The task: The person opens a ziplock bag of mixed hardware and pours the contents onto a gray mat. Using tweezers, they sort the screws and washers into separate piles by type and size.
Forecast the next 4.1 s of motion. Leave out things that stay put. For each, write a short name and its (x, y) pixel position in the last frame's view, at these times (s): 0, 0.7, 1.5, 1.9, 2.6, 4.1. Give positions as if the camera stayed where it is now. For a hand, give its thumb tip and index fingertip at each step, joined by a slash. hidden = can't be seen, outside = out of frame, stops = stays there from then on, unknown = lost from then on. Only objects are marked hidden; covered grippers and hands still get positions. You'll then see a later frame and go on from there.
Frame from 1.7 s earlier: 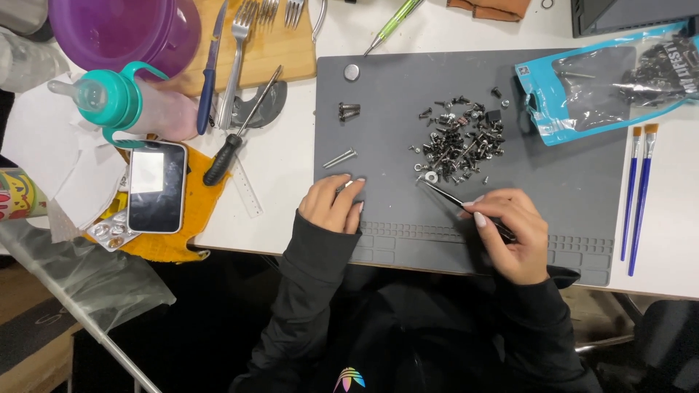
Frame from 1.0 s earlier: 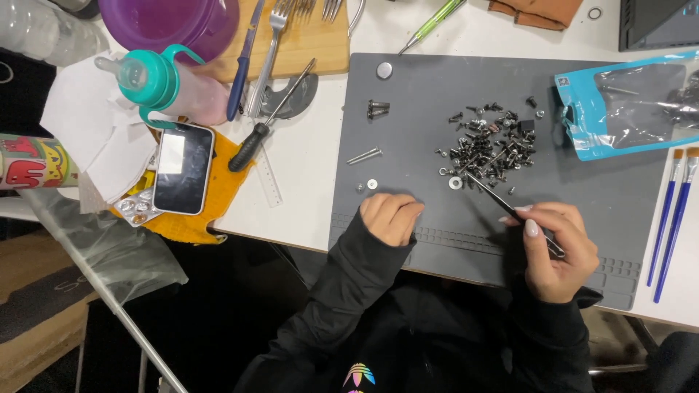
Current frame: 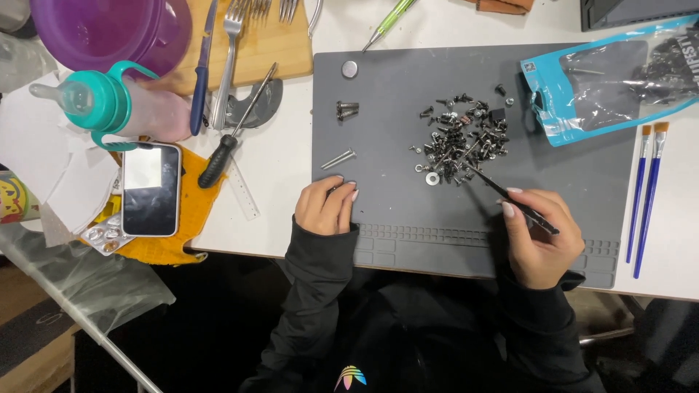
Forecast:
dark metal tweezers: (513, 200) (529, 209) (521, 209) (537, 205) (558, 203) (564, 209)
small black square piece: (498, 114) (498, 114) (498, 114) (498, 114) (498, 114) (325, 74)
left hand: (349, 188)/(352, 187) (427, 195)/(426, 197) (437, 189)/(430, 179) (456, 186)/(454, 161) (485, 151)/(487, 140) (327, 79)/(327, 68)
right hand: (510, 200)/(514, 195) (551, 207)/(535, 205) (495, 198)/(490, 199) (512, 193)/(514, 190) (541, 190)/(542, 187) (553, 197)/(551, 194)

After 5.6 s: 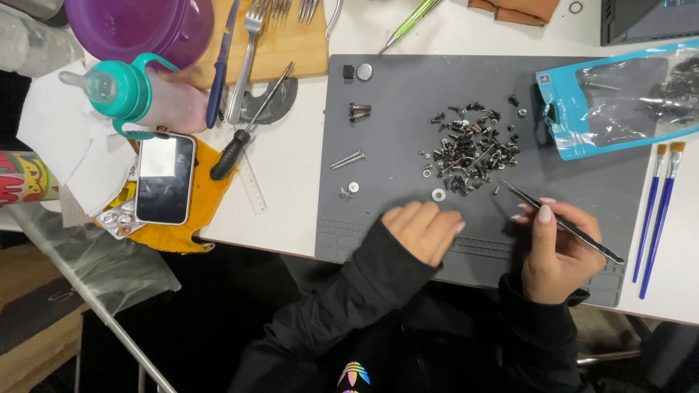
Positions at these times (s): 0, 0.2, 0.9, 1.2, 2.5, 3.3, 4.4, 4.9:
dark metal tweezers: (559, 221) (559, 219) (554, 219) (557, 220) (557, 220) (555, 220) (537, 225) (519, 230)
left hand: (460, 221)/(454, 220) (446, 138)/(447, 141) (437, 112)/(453, 120) (426, 166)/(435, 171) (369, 219)/(356, 207) (350, 227)/(333, 222) (446, 219)/(443, 202) (452, 209)/(452, 205)
right hand: (547, 209)/(549, 207) (544, 207)/(545, 206) (541, 208)/(541, 208) (544, 209)/(544, 207) (541, 206)/(541, 207) (537, 205)/(535, 208) (519, 214)/(517, 214) (502, 220)/(499, 220)

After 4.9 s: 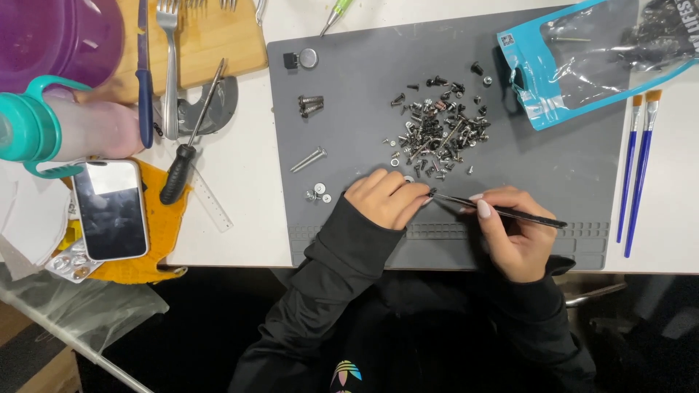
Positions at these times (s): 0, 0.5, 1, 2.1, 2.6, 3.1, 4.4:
dark metal tweezers: (499, 210) (496, 211) (493, 209) (501, 220) (502, 223) (525, 215) (529, 198)
left hand: (427, 195)/(426, 191) (427, 192)/(419, 191) (427, 193)/(423, 187) (426, 191)/(421, 188) (427, 189)/(425, 187) (427, 188)/(422, 187) (439, 213)/(436, 209)
right hand: (480, 201)/(477, 201) (474, 202)/(471, 200) (473, 199)/(472, 197) (475, 208)/(477, 204) (471, 210)/(473, 208) (511, 199)/(508, 207) (527, 185)/(523, 199)

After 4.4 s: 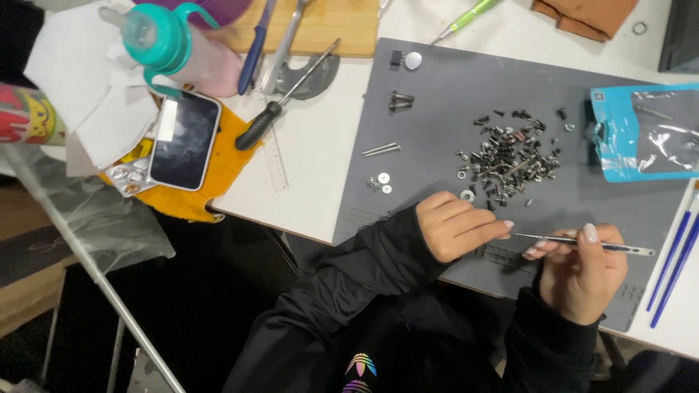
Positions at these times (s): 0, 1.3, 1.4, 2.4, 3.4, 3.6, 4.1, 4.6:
dark metal tweezers: (584, 242) (582, 246) (582, 247) (554, 220) (552, 217) (556, 208) (520, 203) (537, 211)
left hand: (507, 228)/(507, 223) (371, 150)/(374, 150) (404, 171)/(404, 171) (498, 220)/(486, 170) (500, 222)/(457, 228) (488, 202)/(468, 202) (479, 187)/(460, 175) (466, 188)/(438, 210)
right hand: (586, 230)/(578, 242) (583, 234)/(575, 243) (582, 234)/(574, 243) (534, 208)/(523, 193) (545, 207)/(528, 201) (544, 200)/(530, 192) (517, 207)/(506, 190) (529, 208)/(517, 197)

